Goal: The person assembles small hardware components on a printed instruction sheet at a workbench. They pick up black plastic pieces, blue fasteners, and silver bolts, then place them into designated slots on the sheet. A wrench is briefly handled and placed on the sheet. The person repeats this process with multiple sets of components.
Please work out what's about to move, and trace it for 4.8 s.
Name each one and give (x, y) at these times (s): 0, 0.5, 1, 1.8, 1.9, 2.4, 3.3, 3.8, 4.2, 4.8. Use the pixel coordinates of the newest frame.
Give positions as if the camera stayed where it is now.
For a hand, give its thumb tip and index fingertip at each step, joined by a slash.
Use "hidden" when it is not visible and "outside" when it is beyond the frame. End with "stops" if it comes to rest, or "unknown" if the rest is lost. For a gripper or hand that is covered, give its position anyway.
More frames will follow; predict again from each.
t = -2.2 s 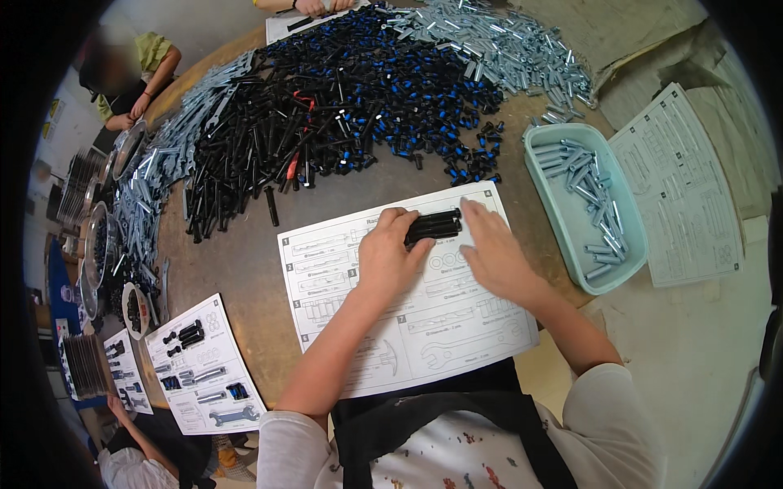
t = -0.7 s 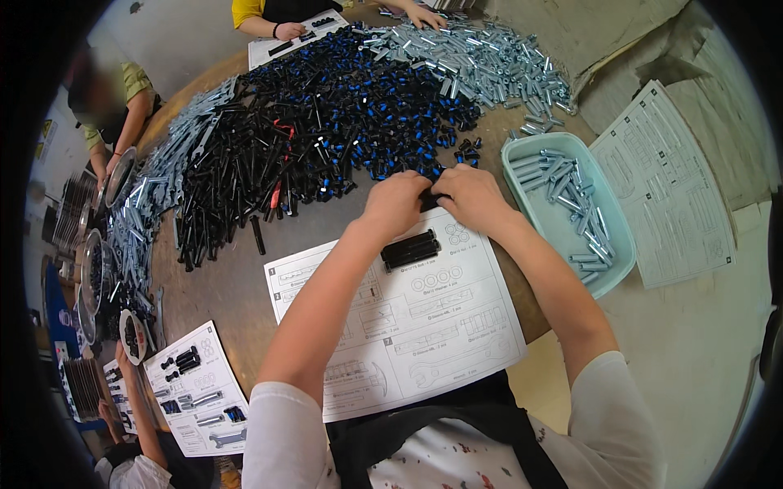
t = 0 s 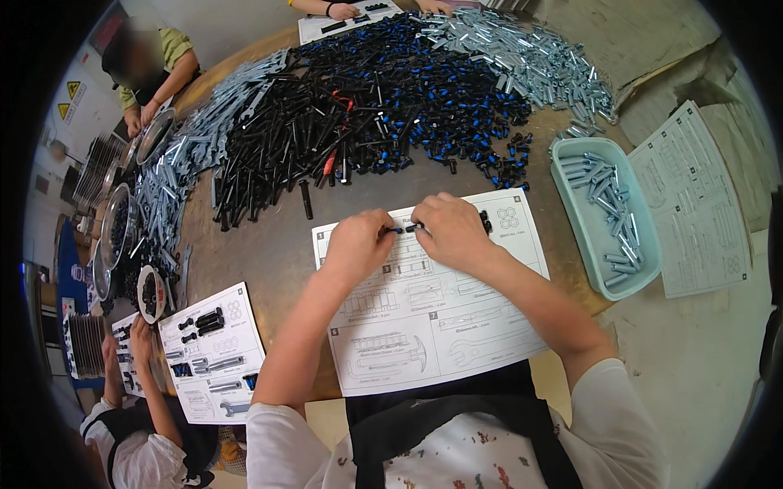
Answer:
black bolt with blue thread: hidden hidden (507, 175) (421, 253) (417, 257) (418, 247) stops
short black bolt with blue thread: hidden hidden hidden hidden hidden hidden (531, 183) (382, 294) (385, 295) (386, 299)
left hand: (393, 234)/(388, 227) (395, 239)/(394, 229) (443, 173)/(450, 171) (402, 263)/(397, 252) (401, 262)/(397, 251) (400, 250)/(398, 240) (416, 206)/(416, 202) (382, 311)/(384, 302) (382, 310)/(381, 301) (423, 180)/(423, 174)
right hand: (422, 229)/(421, 219) (416, 234)/(413, 220) (505, 181)/(505, 176) (422, 256)/(429, 246) (424, 257)/(428, 248) (438, 240)/(441, 223) (531, 188)/(530, 180) (392, 281)/(389, 275) (392, 276)/(388, 271) (487, 171)/(486, 163)

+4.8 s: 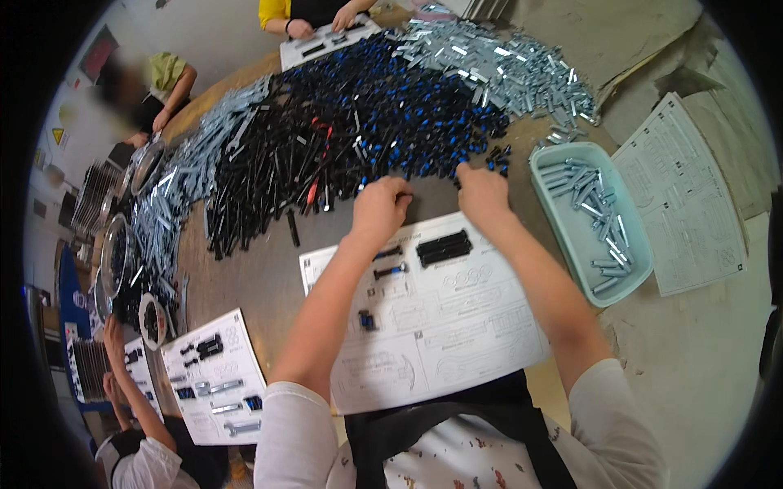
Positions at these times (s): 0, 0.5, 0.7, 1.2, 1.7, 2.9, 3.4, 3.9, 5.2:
short black bolt with blue thread: (400, 197) (361, 319) (361, 320) (363, 321) (363, 321) (363, 321) (363, 321) hidden hidden
short black bolt with blue thread: (459, 181) (366, 298) (362, 305) (355, 320) (355, 320) (355, 320) (355, 320) hidden hidden
left hand: (405, 201)/(404, 195) (360, 334)/(360, 326) (358, 333)/(360, 325) (360, 251)/(361, 236) (394, 194)/(385, 190) (344, 240)/(345, 225) (355, 213)/(350, 208) (341, 334)/(338, 328) (357, 336)/(347, 313)
right hand: (469, 186)/(467, 179) (370, 288)/(371, 285) (355, 307)/(361, 304) (418, 186)/(410, 176) (413, 172)/(415, 166) (389, 191)/(386, 185) (383, 192)/(390, 191) (339, 303)/(338, 296) (372, 332)/(365, 311)

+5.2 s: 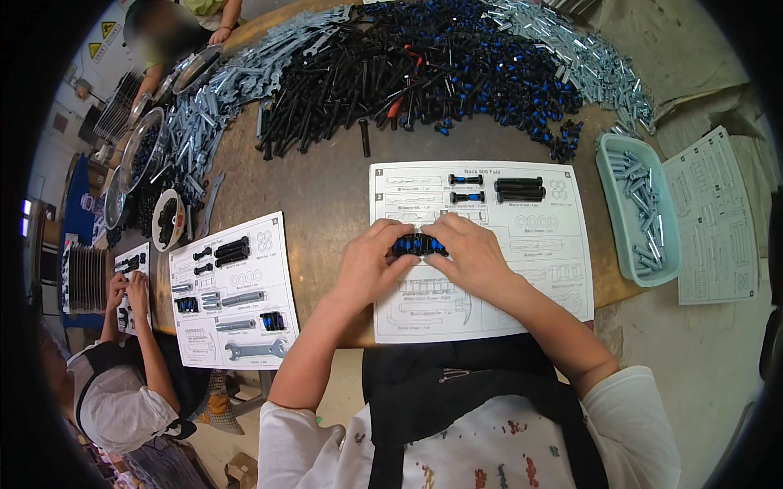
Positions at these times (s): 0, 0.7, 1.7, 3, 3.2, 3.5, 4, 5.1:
short black bolt with blue thread: hidden hidden hidden (547, 141) (544, 139) (553, 150) (558, 275) (554, 273)
short black bolt with blue thread: hidden hidden hidden (554, 151) (565, 138) (582, 136) (560, 257) (558, 275)
left hand: (414, 259)/(410, 232) (383, 247)/(374, 208) (359, 225)/(361, 218) (535, 156)/(547, 151) (532, 152)/(538, 151) (550, 159)/(546, 153) (565, 288)/(545, 280) (553, 179)/(549, 175)
right hand: (431, 258)/(429, 234) (552, 210)/(558, 185) (442, 212)/(441, 203) (561, 157)/(558, 147) (567, 144)/(566, 134) (580, 145)/(578, 137) (569, 261)/(567, 256) (573, 163)/(574, 157)

